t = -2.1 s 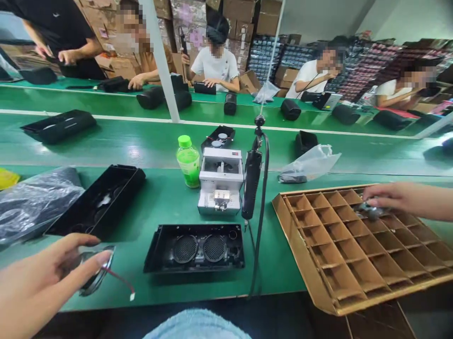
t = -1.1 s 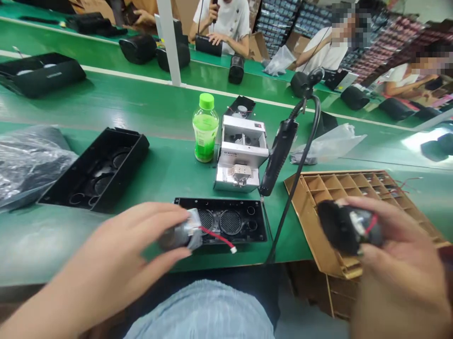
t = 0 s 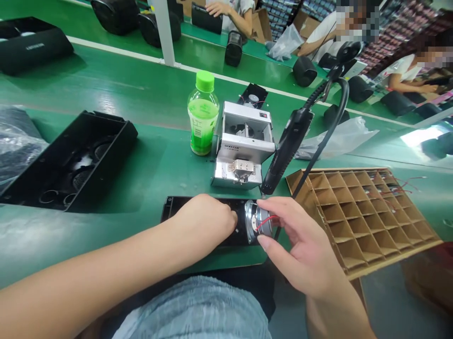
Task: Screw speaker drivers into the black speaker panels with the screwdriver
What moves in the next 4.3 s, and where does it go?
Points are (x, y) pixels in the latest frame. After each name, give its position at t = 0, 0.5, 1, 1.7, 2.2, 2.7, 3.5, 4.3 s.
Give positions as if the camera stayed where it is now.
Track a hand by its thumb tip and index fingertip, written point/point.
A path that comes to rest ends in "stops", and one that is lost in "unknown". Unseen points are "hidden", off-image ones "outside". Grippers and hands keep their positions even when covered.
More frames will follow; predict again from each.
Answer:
silver speaker driver with red wire: (259, 222) (235, 219) (232, 220) (231, 219) stops
black electric screwdriver: (287, 151) (287, 151) (287, 151) (287, 151) (287, 151) (290, 146) outside (436, 163)
right hand: (265, 233)/(258, 205) (241, 231)/(232, 216) (240, 230)/(235, 219) (236, 231)/(232, 217) unknown

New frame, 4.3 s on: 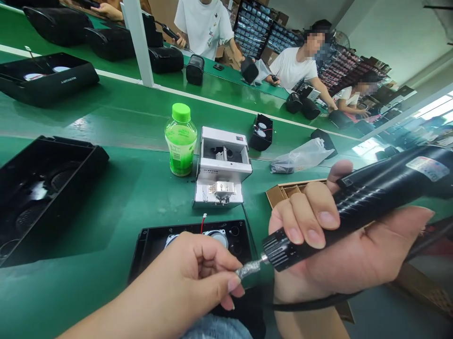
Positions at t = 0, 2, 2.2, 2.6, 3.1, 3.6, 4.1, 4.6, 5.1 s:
black electric screwdriver: (361, 202) hidden hidden hidden (304, 182) (291, 165) (294, 179) (280, 192) (288, 162)
left hand: (244, 284)/(239, 283) (261, 312)/outside (260, 304)/(254, 320) (242, 297)/(231, 325) (231, 271)/(221, 301) (219, 254)/(228, 280) (217, 256)/(214, 284) (210, 259)/(218, 275) (204, 261)/(218, 253)

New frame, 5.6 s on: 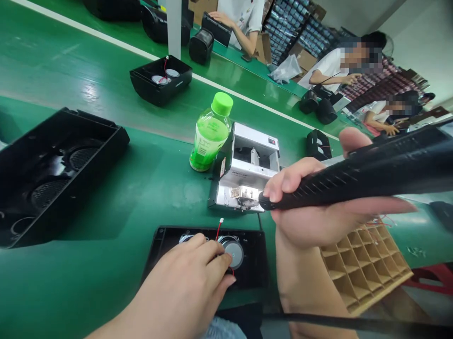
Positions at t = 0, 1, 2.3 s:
black electric screwdriver: (361, 172) (370, 165) (383, 169)
left hand: (224, 269)/(228, 267) (223, 267)/(231, 258) (222, 269)/(230, 258)
right hand: outside/(323, 156) (425, 185)/(319, 146) (411, 187)/(336, 146)

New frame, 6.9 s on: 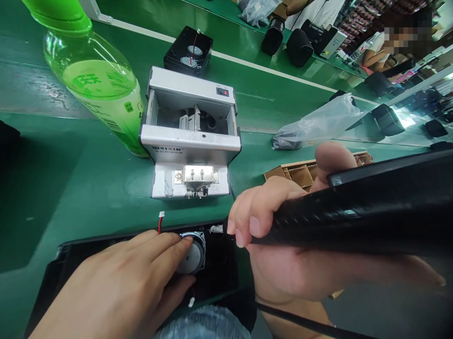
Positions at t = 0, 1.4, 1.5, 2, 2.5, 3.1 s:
black electric screwdriver: hidden (297, 216) (303, 199) (279, 217) hidden hidden
left hand: (180, 266)/(188, 247) (186, 268)/(194, 245) (186, 267)/(194, 245) (187, 270)/(192, 253) (181, 269)/(191, 257) (183, 268)/(197, 251)

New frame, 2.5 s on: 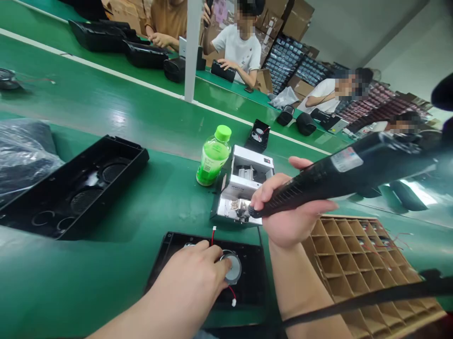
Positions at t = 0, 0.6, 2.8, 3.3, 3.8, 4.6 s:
black electric screwdriver: (329, 177) (377, 304) (327, 316) (328, 316) (328, 317) (330, 327)
right hand: (347, 196)/(292, 160) outside/(376, 245) outside/(331, 271) unknown

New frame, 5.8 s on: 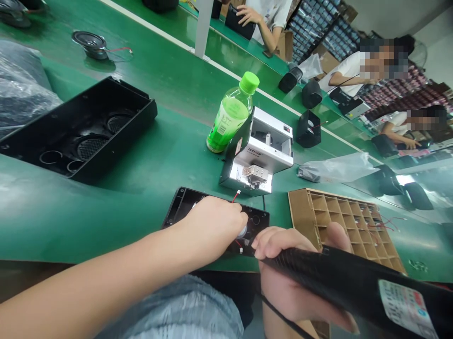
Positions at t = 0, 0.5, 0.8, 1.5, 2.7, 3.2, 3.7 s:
black electric screwdriver: (354, 285) (354, 283) (355, 287) (359, 301) (380, 167) (321, 192) (290, 189)
left hand: (224, 231)/(234, 228) (227, 230)/(234, 225) (225, 230)/(232, 227) (227, 228)/(233, 227) (226, 252)/(235, 239) stops
right hand: outside/(344, 226) (322, 278)/(348, 227) (363, 335)/(342, 233) outside/(320, 239) outside/(355, 134) (402, 209)/(313, 162) (356, 188)/(291, 161)

